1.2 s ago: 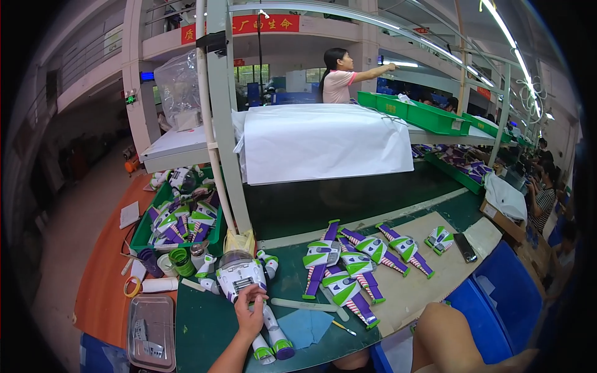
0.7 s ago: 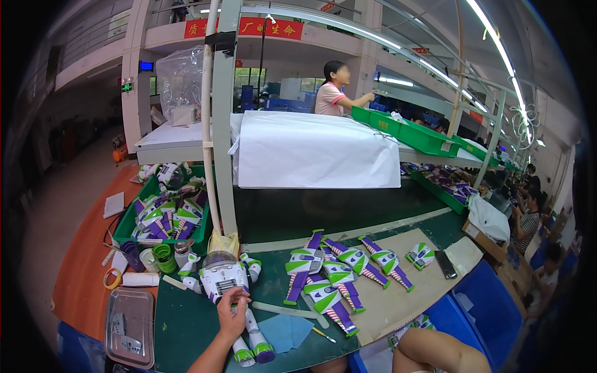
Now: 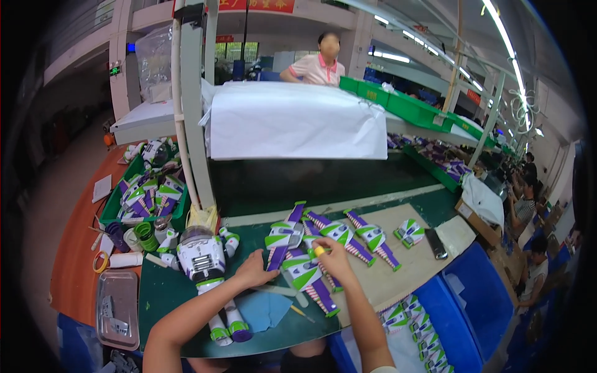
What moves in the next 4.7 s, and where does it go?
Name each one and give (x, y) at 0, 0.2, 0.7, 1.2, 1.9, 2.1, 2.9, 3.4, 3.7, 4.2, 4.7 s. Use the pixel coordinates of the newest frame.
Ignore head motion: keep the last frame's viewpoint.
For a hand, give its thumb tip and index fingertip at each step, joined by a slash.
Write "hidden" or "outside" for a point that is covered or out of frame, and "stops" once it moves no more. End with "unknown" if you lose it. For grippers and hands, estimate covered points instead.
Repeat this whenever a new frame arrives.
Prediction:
purple, green and white toy wing pack: (285, 236) (281, 237) (290, 253) (280, 251) (277, 271) (282, 279) (282, 274) (195, 263) (192, 262) (201, 257) (198, 254)
left hand: (279, 274)/(262, 254) (284, 270)/(269, 256) (256, 291)/(259, 274) (215, 246)/(221, 259) (212, 246)/(208, 262) (231, 258)/(221, 272) (231, 277)/(249, 258) (179, 277)/(184, 266) (174, 271)/(181, 267) (191, 256)/(192, 251) (151, 263)/(161, 255)
right hand: (316, 249)/(316, 244) (314, 244)/(315, 240) (345, 220)/(345, 212) (338, 228)/(334, 238) (297, 270)/(300, 246) (286, 295)/(281, 269) (294, 281)/(295, 258) (205, 255)/(203, 230) (195, 250)/(189, 232) (196, 239)/(193, 227) (195, 239)/(195, 225)

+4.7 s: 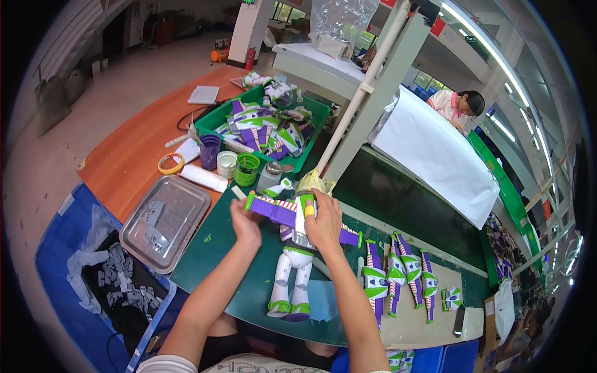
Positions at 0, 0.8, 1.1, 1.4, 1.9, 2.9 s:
purple, green and white toy wing pack: (303, 219) (313, 219) (313, 219) (305, 216) (365, 333) (367, 362)
left hand: (236, 197)/(251, 195) (301, 222)/(308, 206) (298, 223)/(303, 205) (287, 220)/(276, 201) (327, 332)/(339, 295) (249, 217)/(250, 209)
right hand: (310, 205)/(317, 191) (353, 205)/(355, 201) (323, 233)/(336, 219) (320, 225)/(334, 217) (393, 329)/(384, 312) (369, 358)/(362, 357)

